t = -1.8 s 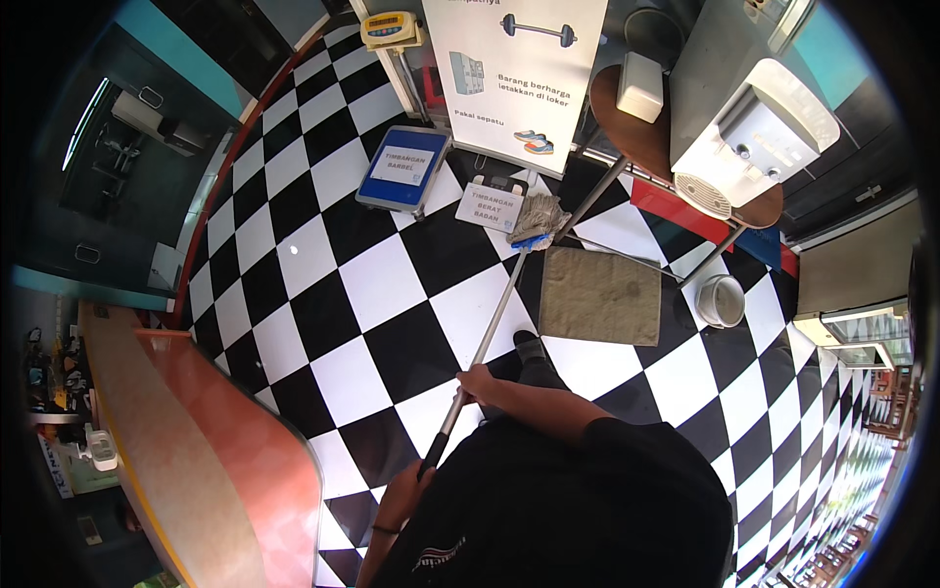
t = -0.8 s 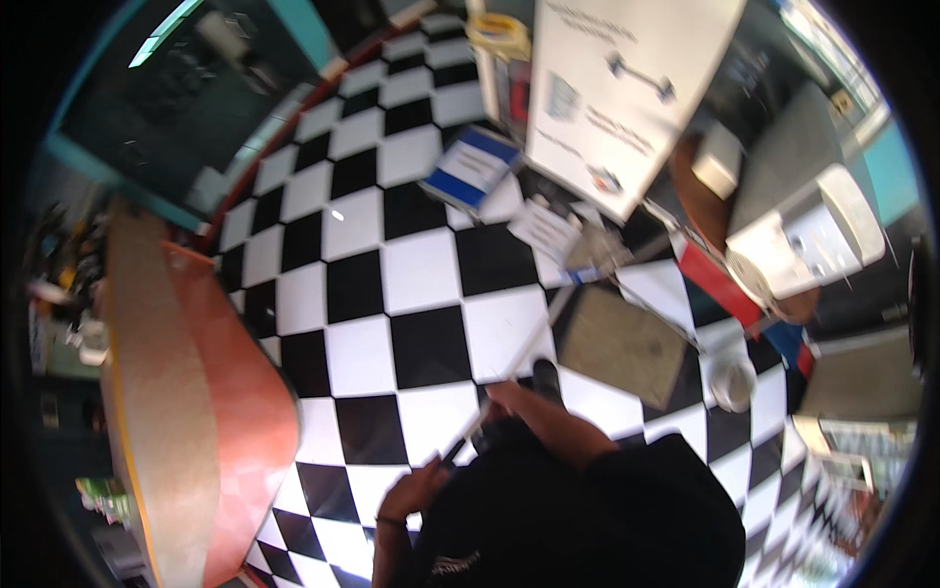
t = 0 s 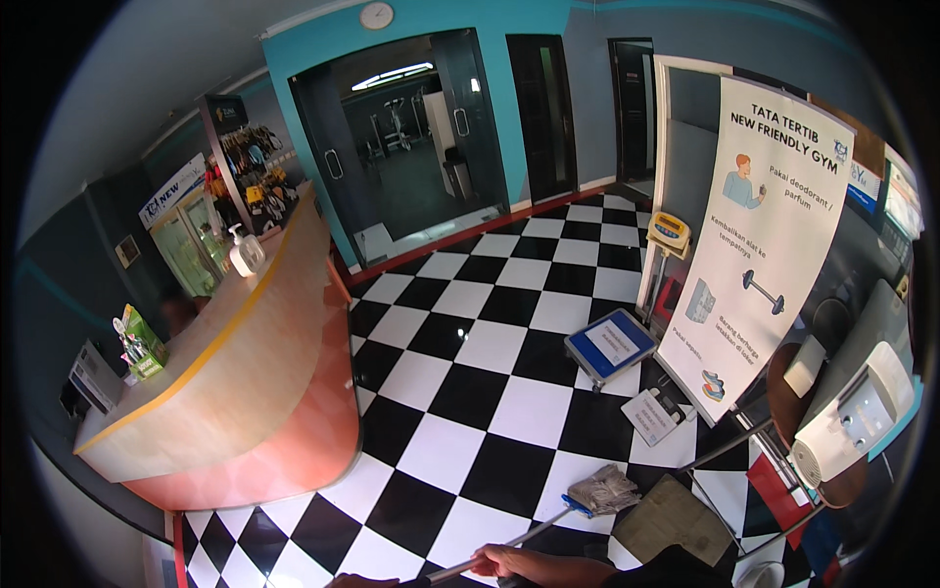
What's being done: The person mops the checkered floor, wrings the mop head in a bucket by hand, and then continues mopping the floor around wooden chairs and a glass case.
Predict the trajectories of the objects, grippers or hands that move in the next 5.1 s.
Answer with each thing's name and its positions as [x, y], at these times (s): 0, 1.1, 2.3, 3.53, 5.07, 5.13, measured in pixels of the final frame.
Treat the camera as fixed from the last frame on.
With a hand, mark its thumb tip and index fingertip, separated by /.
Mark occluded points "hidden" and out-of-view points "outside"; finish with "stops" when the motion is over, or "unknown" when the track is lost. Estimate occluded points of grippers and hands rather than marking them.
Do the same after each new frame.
string mop with metal handle and blue clamp: [526, 537] [593, 520] outside outside [289, 566] [339, 549]
left hand: outside/[393, 581] outside/[511, 585] outside outside outside outside
right hand: [485, 557]/[482, 564] [564, 542]/[567, 543] outside outside [326, 568]/[328, 575] [340, 560]/[342, 567]

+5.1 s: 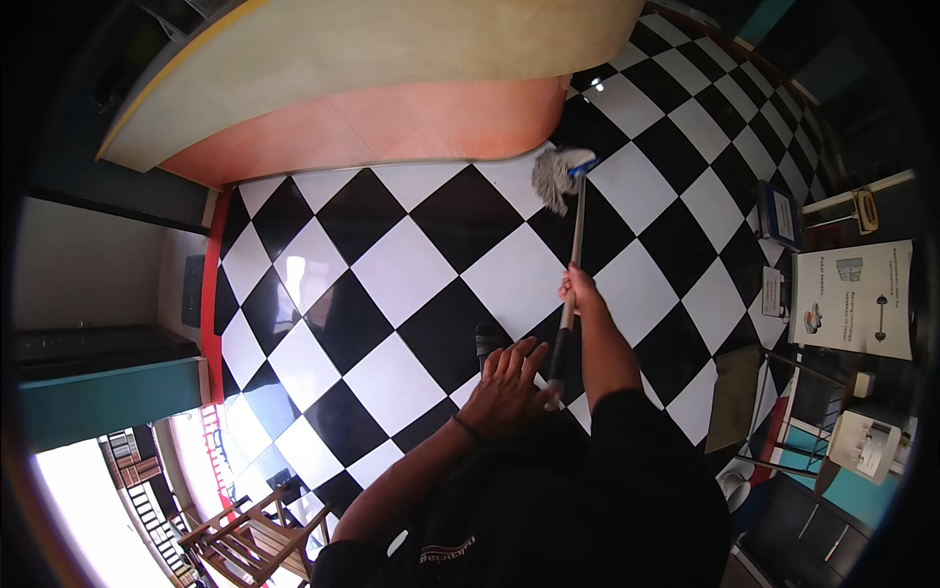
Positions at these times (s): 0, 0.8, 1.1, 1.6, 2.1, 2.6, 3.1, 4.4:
string mop with metal handle and blue clamp: [576, 253] [513, 337] [498, 360] [550, 228] [501, 230] [417, 342] [414, 248] [368, 411]
left hand: [550, 396]/[542, 357] [328, 365]/[330, 364] [321, 269]/[322, 270] [303, 319]/[300, 320] [292, 303]/[291, 301] [270, 279]/[271, 282] [243, 312]/[246, 315] [248, 361]/[249, 366]
right hand: [568, 267]/[569, 278] [486, 468]/[476, 486] [441, 507]/[441, 520] [532, 286]/[517, 310] [476, 274]/[460, 299] [346, 467]/[354, 481] [399, 297]/[383, 318] [321, 517]/[322, 530]

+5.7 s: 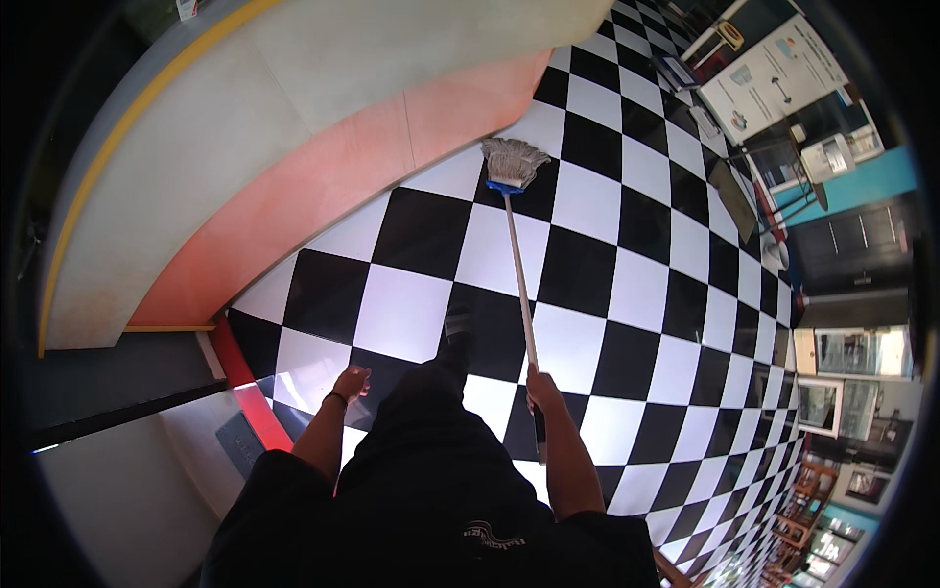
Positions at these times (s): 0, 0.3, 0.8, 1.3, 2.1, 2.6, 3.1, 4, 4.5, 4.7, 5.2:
string mop with metal handle and blue clamp: [521, 287] [492, 371] [482, 417] [473, 274] [414, 346] [397, 454] [408, 375] [362, 383] [368, 485] [355, 471] [264, 348]
left hand: [369, 371]/[365, 375] [346, 403]/[342, 406] [318, 425]/[317, 428] [280, 351]/[280, 355] [270, 398]/[272, 402] [264, 435]/[264, 437] [250, 392]/[252, 396] [247, 425]/[249, 428] [244, 458]/[246, 462] [241, 441]/[244, 439] [199, 429]/[208, 397]
right hand: [529, 363]/[528, 394] [500, 485]/[496, 504] [483, 531]/[479, 547] [475, 347]/[467, 378] [409, 425]/[408, 449] [391, 562]/[394, 574] [400, 482]/[404, 500] [362, 445]/[363, 467] [373, 583]/outside [360, 567]/[366, 580] [256, 363]/[258, 377]

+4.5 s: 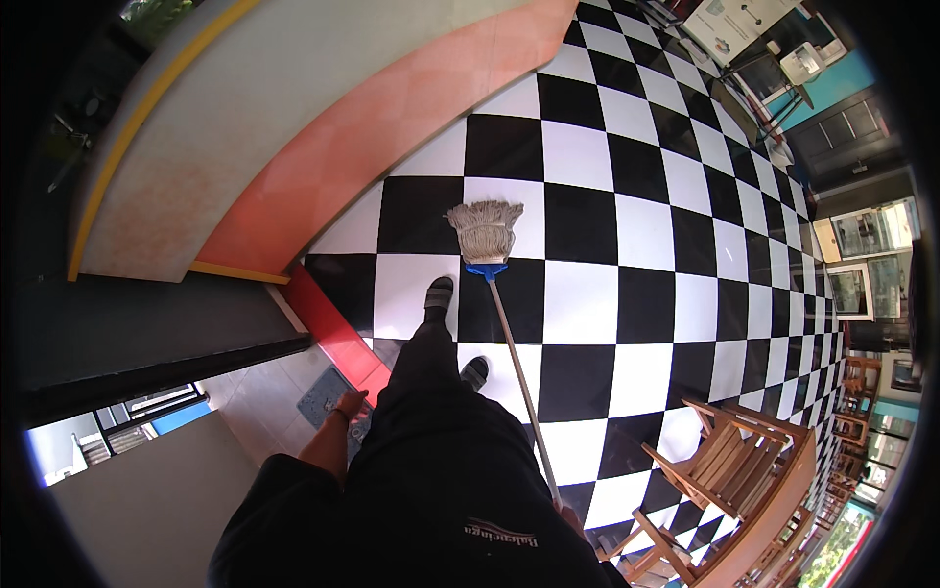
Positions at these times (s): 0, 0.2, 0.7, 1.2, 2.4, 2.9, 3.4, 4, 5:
string mop with metal handle and blue clamp: [521, 379] [516, 355] [439, 194] [407, 170] [288, 418] [318, 245] [294, 273] [228, 399] [415, 189]
left hand: [369, 389]/[367, 398] [369, 360]/[369, 362] [395, 253]/[399, 222] [376, 210]/[388, 232] [230, 584]/outside [232, 358]/[251, 371] [200, 363]/[231, 374] [170, 514]/[195, 502] [341, 238]/[357, 247]
right hand: [552, 497]/[555, 508] [545, 470]/[548, 491] [430, 211]/[428, 231] [423, 207]/[413, 189] [313, 453]/[317, 443] [354, 280]/[358, 269] [339, 257]/[349, 254] [271, 386]/[269, 379] [445, 201]/[454, 192]

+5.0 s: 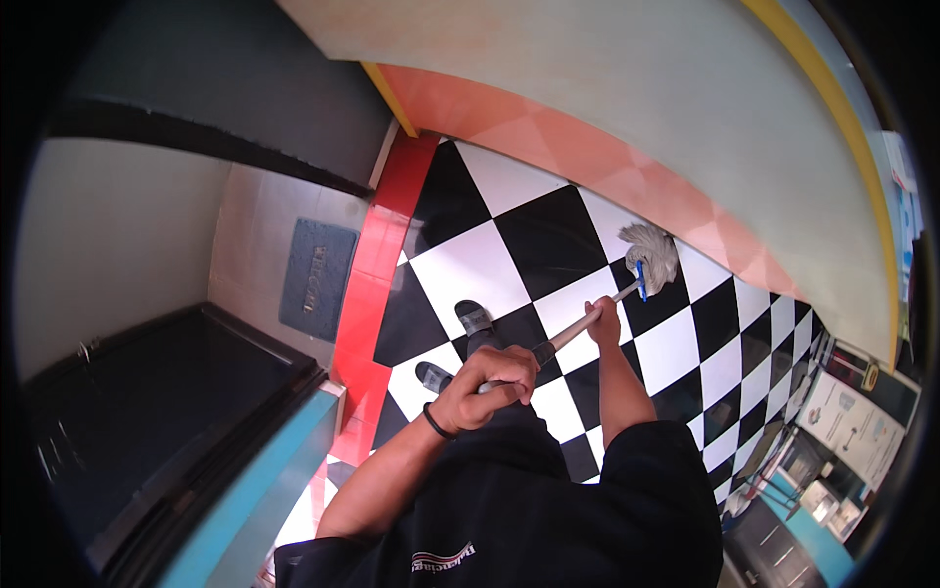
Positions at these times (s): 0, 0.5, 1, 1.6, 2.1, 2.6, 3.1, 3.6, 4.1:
string mop with metal handle and blue clamp: [590, 318] [412, 302] [352, 438] outside [528, 457] [608, 418] [530, 412] [532, 426] [623, 448]
left hand: [518, 389]/[514, 397] [290, 529]/[329, 503] outside outside [484, 582]/[470, 567] [551, 557]/[539, 548] [498, 557]/[485, 547] [518, 569]/[506, 563] [594, 559]/[582, 552]
right hand: [583, 301]/[595, 306] [424, 282]/[438, 277] [376, 406]/[377, 389] [417, 483]/[420, 481] [577, 471]/[585, 476] [681, 475]/[689, 475] [572, 446]/[585, 450] [573, 450]/[581, 448] [680, 487]/[686, 483]

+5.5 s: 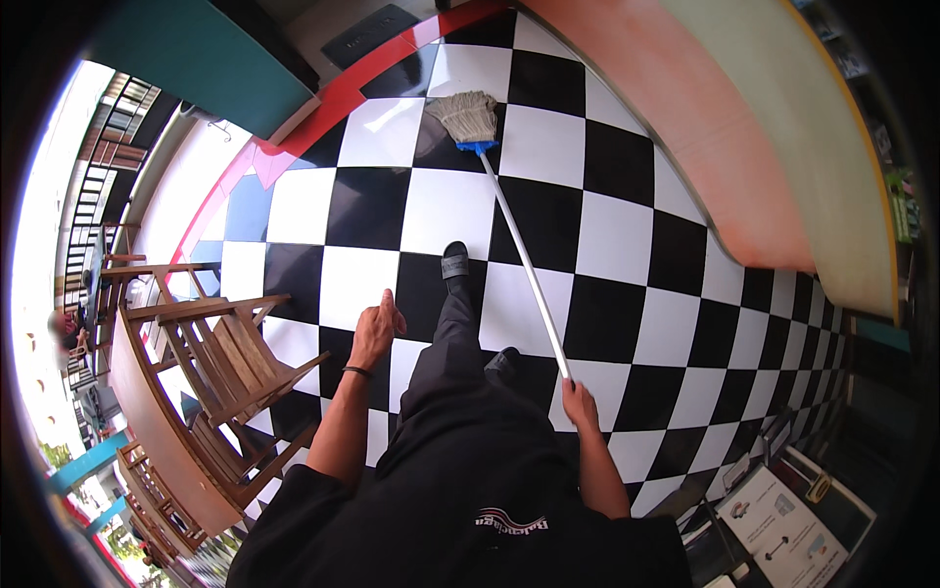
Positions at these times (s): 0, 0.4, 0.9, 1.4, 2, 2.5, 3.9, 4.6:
string mop with metal handle and blue clamp: [524, 257] [540, 327] [513, 153] [521, 171] [525, 376] [538, 247] [525, 409] [614, 221]
left hand: [386, 288]/[395, 331] [429, 295]/[432, 333] [365, 239]/[360, 263] [356, 223]/[351, 241] [445, 337]/[433, 337] [397, 275]/[387, 282] [475, 365]/[461, 359] [420, 256]/[406, 260]
right hand: [567, 378]/[573, 390] [565, 475]/[570, 485] [527, 218]/[522, 246] [521, 241]/[525, 256] [516, 517]/[514, 525] [534, 371]/[531, 389] [487, 555]/[484, 562] [601, 256]/[600, 262]

